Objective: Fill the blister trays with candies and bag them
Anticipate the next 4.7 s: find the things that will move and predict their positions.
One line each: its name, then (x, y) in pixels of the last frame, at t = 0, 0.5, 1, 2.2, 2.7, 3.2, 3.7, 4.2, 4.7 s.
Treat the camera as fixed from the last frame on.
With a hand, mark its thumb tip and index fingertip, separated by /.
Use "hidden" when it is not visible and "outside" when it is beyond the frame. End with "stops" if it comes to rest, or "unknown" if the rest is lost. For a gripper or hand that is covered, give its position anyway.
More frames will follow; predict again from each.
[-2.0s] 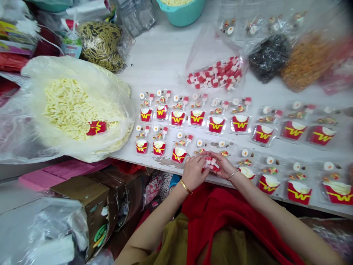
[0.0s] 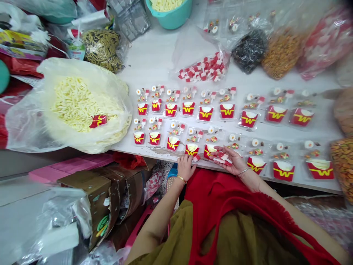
handful of red-and-white candies: (222, 158) (228, 160) (239, 160) (250, 164) (248, 164) (247, 161) (245, 161) (239, 161) (238, 162)
red-and-white popsicle candy: (196, 159) (199, 155) hidden (222, 131) stops
blister tray with red fries carton: (192, 144) (192, 144) (192, 140) (200, 135) (200, 135) (206, 133) (201, 140) (194, 142) (191, 144)
left hand: (195, 164)/(193, 158) (202, 158)/(202, 158) (202, 149)/(198, 149) (223, 137)/(224, 136) (222, 142)/(225, 135) (214, 137)/(205, 126) (207, 147)/(195, 136) (201, 157)/(194, 145) (195, 162)/(195, 149)
right hand: (223, 148)/(216, 148) (231, 149)/(223, 149) (244, 150)/(236, 150) (256, 152)/(246, 151) (254, 151)/(244, 151) (252, 149)/(241, 149) (250, 148)/(239, 147) (244, 148)/(233, 148) (242, 149)/(231, 150)

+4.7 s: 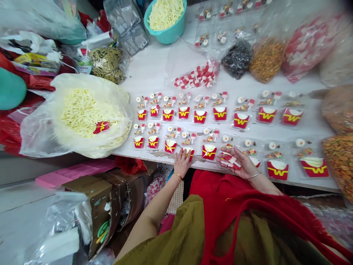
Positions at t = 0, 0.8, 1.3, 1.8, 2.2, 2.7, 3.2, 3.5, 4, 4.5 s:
handful of red-and-white candies: (230, 160) (240, 166) (246, 169) (274, 173) (247, 176) (261, 177) hidden hidden hidden hidden
red-and-white popsicle candy: hidden hidden hidden hidden (227, 144) (232, 141) (237, 138) (238, 138) hidden hidden
red-and-white popsicle candy: hidden hidden hidden hidden hidden hidden (261, 178) (259, 175) (212, 117) hidden
left hand: (192, 163)/(191, 151) (230, 162)/(236, 155) (242, 165)/(247, 164) (259, 169)/(265, 169) (234, 148)/(232, 149) (239, 144)/(239, 144) (235, 148)/(240, 146) (234, 149)/(241, 145) (194, 131)/(197, 131) (166, 125)/(170, 126)

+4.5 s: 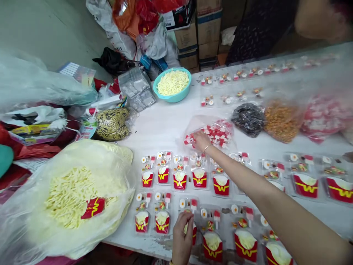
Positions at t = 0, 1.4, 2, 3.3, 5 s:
red-and-white popsicle candy: hidden (214, 173) (319, 246) (322, 235) (322, 235)
left hand: (193, 219)/(196, 218) (215, 185)/(210, 174) (338, 250)/(333, 243) (202, 143)/(198, 141) (209, 147)/(209, 150)
right hand: (192, 142)/(192, 138) (218, 174)/(217, 176) outside/(338, 258) (312, 254)/(299, 242) (294, 241)/(283, 233)

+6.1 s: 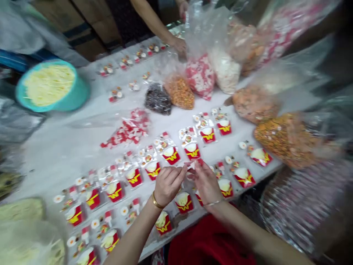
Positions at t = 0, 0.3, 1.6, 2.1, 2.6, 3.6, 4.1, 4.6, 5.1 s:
red-and-white popsicle candy: (190, 166) (238, 161) (238, 158) stops
red-and-white popsicle candy: hidden hidden hidden hidden (130, 144) (198, 174) (112, 159) hidden hidden
red-and-white popsicle candy: hidden hidden hidden hidden hidden hidden hidden (126, 140) (150, 168)
left hand: (182, 176)/(189, 167) (202, 181)/(205, 170) (172, 182)/(176, 176) (125, 149)/(127, 150) (133, 145)/(131, 147) (178, 178)/(173, 165) (95, 199)/(87, 190) (116, 206)/(119, 200) (138, 205)/(142, 199)
right hand: (197, 165)/(192, 163) (240, 162)/(233, 159) unknown

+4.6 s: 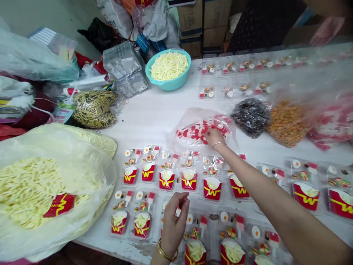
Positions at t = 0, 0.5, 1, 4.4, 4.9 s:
red-and-white popsicle candy: (206, 135) (257, 196) outside hidden hidden
left hand: (188, 203)/(189, 196) (215, 224)/(213, 215) outside/(275, 262) outside unknown
right hand: (203, 133)/(204, 136) (274, 205)/(269, 197) outside outside unknown

